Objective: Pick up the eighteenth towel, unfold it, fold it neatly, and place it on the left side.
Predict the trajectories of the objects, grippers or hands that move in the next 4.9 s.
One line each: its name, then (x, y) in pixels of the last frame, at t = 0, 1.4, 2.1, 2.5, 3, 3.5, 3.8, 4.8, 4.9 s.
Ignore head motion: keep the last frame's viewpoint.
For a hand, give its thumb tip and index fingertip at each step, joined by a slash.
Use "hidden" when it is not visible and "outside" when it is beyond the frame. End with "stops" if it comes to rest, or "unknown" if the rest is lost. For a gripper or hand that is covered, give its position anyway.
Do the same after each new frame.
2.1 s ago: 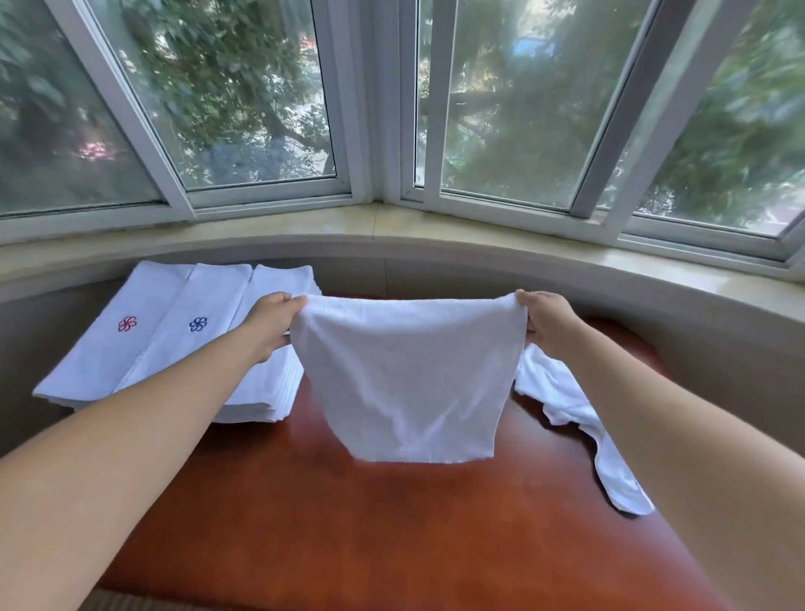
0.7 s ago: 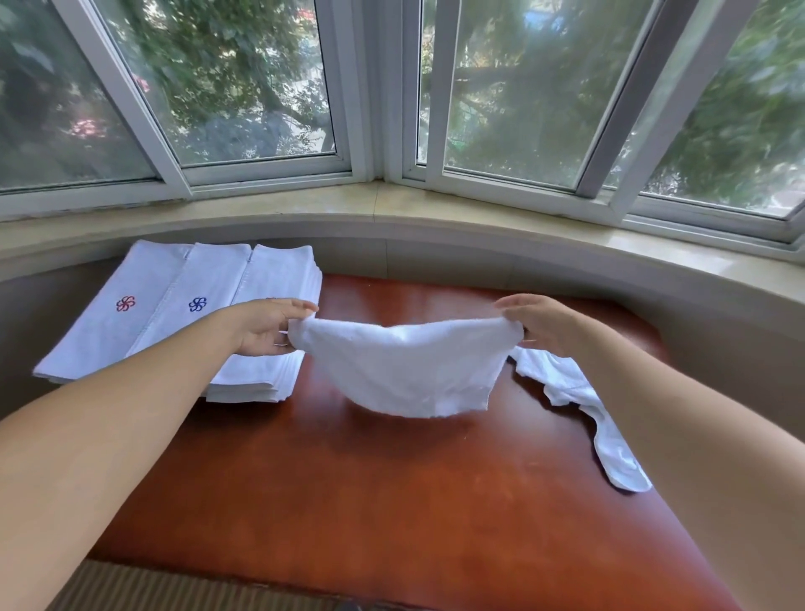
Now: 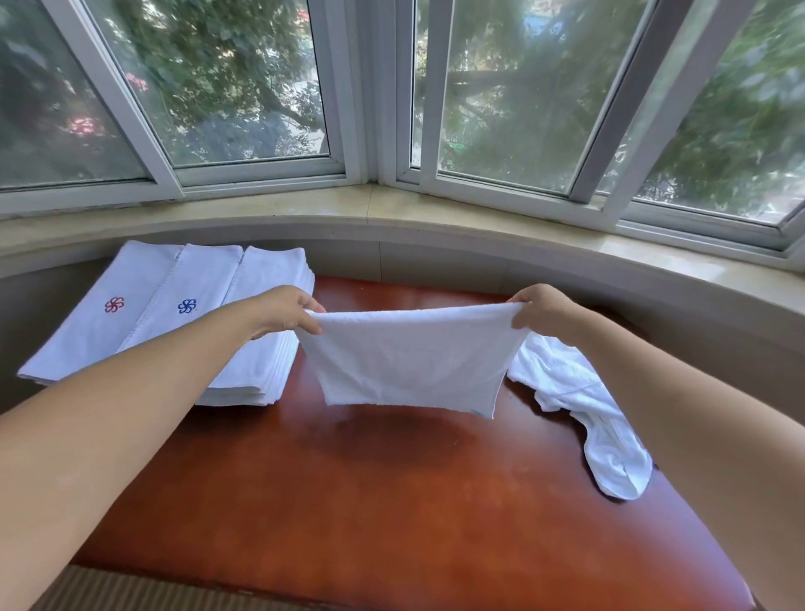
white towel with red pinwheel emblem: (410, 358) (420, 390) (421, 394) (421, 393) (426, 333) (421, 382) (423, 374) (420, 393) (420, 393)
left hand: (321, 331)/(325, 321) (360, 426)/(354, 409) (379, 443)/(364, 427) (351, 441)/(349, 443) (345, 279)/(349, 278) (348, 400)/(348, 403) (345, 341)/(348, 341) (344, 458)/(336, 460) (347, 459)/(334, 450)
right hand: (522, 324)/(510, 322) (490, 428)/(491, 420) (490, 448)/(493, 454) (493, 456)/(502, 459) (509, 278)/(508, 279) (491, 405)/(493, 408) (498, 342)/(496, 342) (505, 448)/(509, 450) (503, 450)/(512, 446)

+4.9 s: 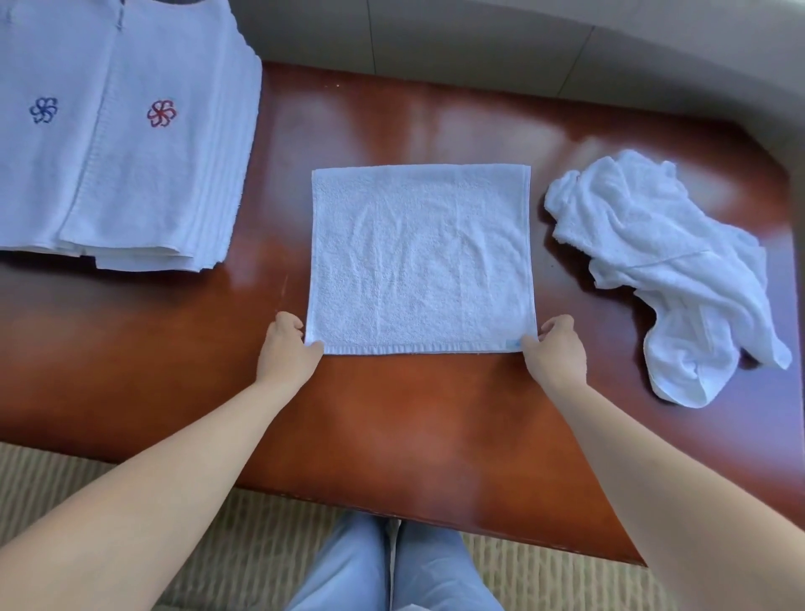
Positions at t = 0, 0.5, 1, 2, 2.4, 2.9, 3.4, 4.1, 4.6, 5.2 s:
white towel with red pinwheel emblem: (421, 259) (421, 261) (420, 257) (411, 309) (413, 305) (412, 307) (412, 307) (443, 319) (373, 271) outside
left hand: (318, 344)/(301, 332) (319, 334)/(310, 328) (292, 313)/(299, 309) (306, 265)/(309, 266) (331, 272)/(332, 248) (363, 305)/(363, 271) (377, 306)/(384, 274) (502, 270)/(503, 269) (367, 200)/(363, 187) outside
right hand: (531, 339)/(545, 335) (534, 339)/(533, 333) (563, 323)/(547, 320) (525, 277)/(520, 284) (502, 274)/(510, 256) (444, 309)/(452, 277) (498, 322)/(512, 292) (512, 340)/(517, 341) (460, 235)/(468, 231) outside

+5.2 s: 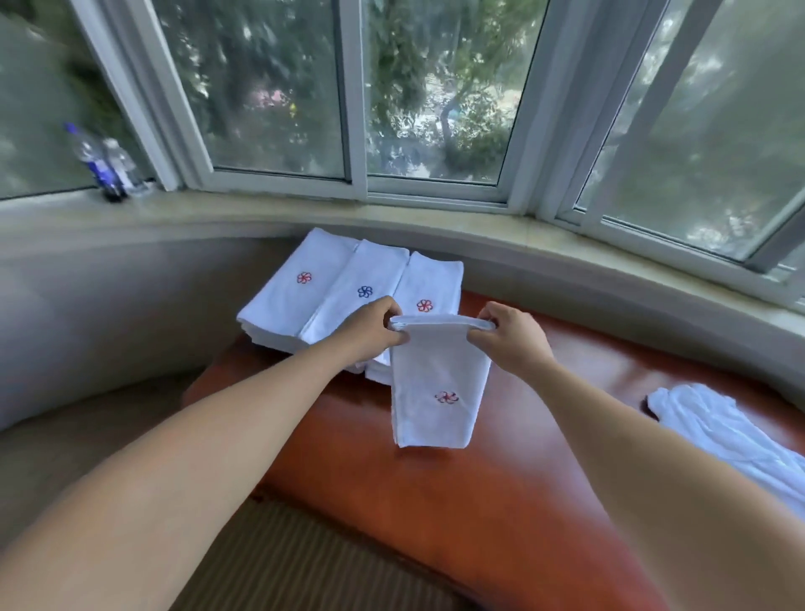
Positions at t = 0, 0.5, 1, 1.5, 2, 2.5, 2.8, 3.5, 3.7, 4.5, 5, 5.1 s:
white towel with red pinwheel emblem: (438, 382) (310, 343) (267, 279) (266, 249) (294, 261) (306, 289) (305, 286) stops
left hand: (408, 340)/(398, 327) (268, 292)/(260, 294) (229, 232)/(224, 233) (254, 194)/(239, 187) (299, 209)/(289, 203) (307, 242)/(303, 236) (294, 260)/(286, 263) (263, 292)/(259, 281) (271, 313)/(289, 303) (271, 340)/(282, 345) (287, 333)/(300, 335) (304, 335)/(318, 333)
right hand: (474, 336)/(482, 334) (336, 287)/(343, 286) (288, 235)/(296, 235) (296, 201)/(299, 202) (330, 215)/(336, 217) (343, 247)/(356, 241) (325, 266)/(335, 273) (297, 304)/(306, 296) (291, 324)/(298, 309) (291, 321)/(288, 316) (302, 342)/(304, 333) (317, 344)/(326, 331)

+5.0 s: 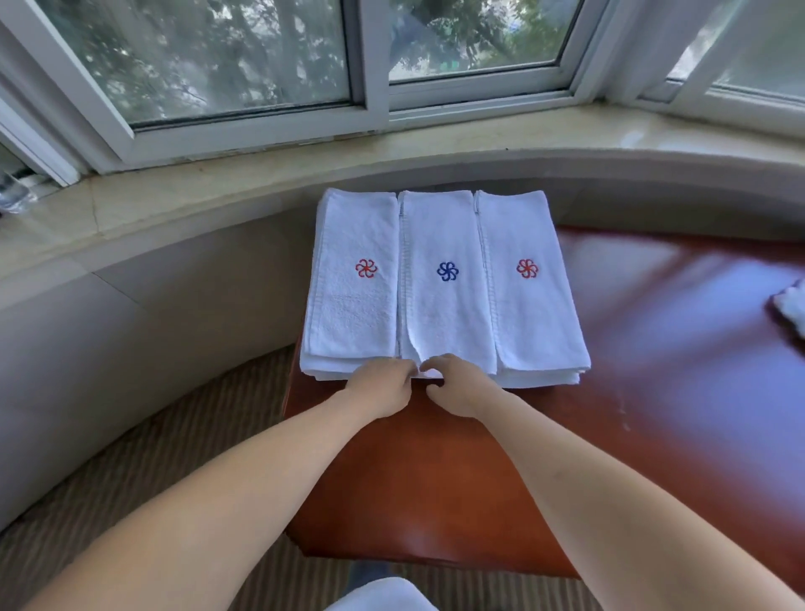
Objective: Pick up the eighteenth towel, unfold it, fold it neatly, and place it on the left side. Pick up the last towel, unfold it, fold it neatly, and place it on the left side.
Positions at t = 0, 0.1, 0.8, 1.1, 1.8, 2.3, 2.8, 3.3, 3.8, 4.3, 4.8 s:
white towel with red flower emblem: (792, 306) (792, 306) (792, 306) (792, 306) (792, 306) (792, 306) (794, 335) (798, 352) (716, 405) (690, 417) (737, 310)
left hand: (405, 379)/(414, 370) (441, 380)/(447, 365) outside outside outside outside outside outside (787, 388)/(754, 384) (730, 413)/(710, 421) outside
right hand: (434, 387)/(420, 367) (465, 389)/(458, 360) outside outside outside outside outside outside outside outside outside

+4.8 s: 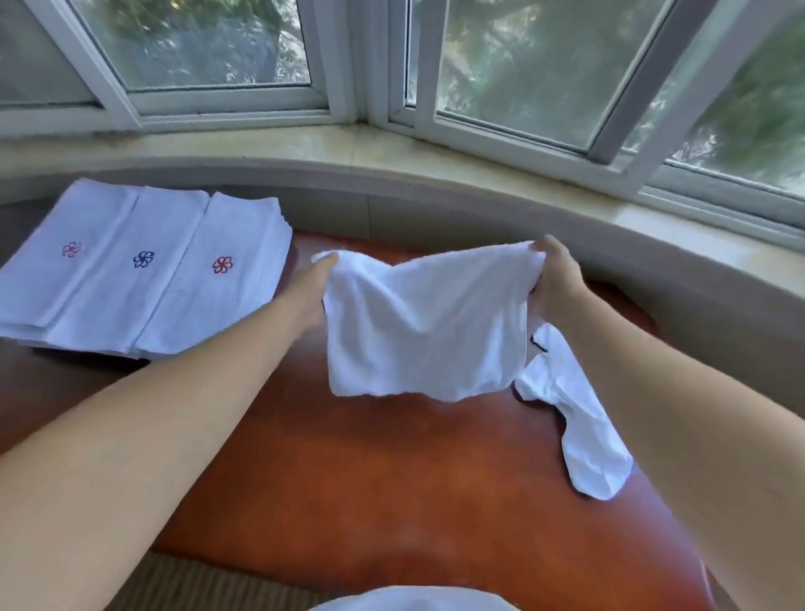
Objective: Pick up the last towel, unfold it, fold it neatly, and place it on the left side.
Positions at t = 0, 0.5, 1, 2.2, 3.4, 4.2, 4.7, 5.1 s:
white towel with red flower emblem: (428, 325) (427, 289) (422, 402) (441, 329) (433, 375) (419, 394) stops
left hand: (341, 257)/(345, 262) (350, 308)/(347, 309) (347, 425)/(333, 429) (310, 283)/(311, 276) (290, 377)/(299, 384) (337, 431)/(333, 410) (330, 456)/(313, 456) (345, 376)/(347, 377)
right hand: (524, 251)/(519, 259) (529, 333)/(529, 328) (495, 447)/(508, 452) (575, 305)/(565, 299) (597, 386)/(574, 383) (512, 448)/(509, 435) (495, 479)/(504, 481) (511, 408)/(511, 408)

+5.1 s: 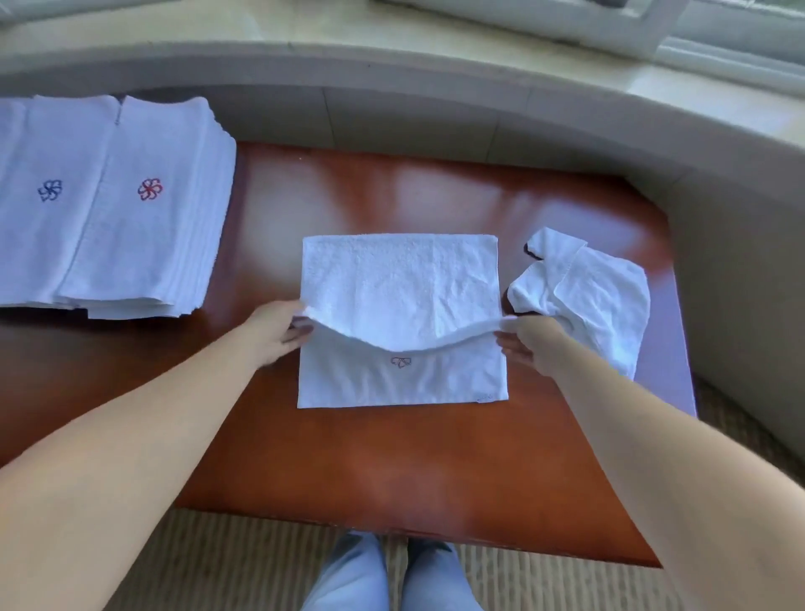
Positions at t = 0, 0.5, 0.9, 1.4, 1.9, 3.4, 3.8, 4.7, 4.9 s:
white towel with red flower emblem: (402, 315) (404, 300) (404, 315) (404, 320) (403, 320) (399, 218) (396, 340) (399, 340) (398, 333)
left hand: (308, 307)/(311, 308) (294, 300)/(294, 301) (304, 376)/(303, 374) (302, 398)/(289, 402) (309, 397)/(299, 396) (207, 173)/(221, 159) (295, 400)/(295, 394) (294, 309)/(296, 319) (298, 296)/(302, 303)
right hand: (502, 326)/(501, 326) (522, 304)/(527, 307) (511, 373)/(503, 368) (502, 397)/(516, 404) (494, 392)/(507, 388) (588, 188)/(573, 169) (520, 393)/(507, 392) (505, 310)/(514, 325) (498, 296)/(508, 311)

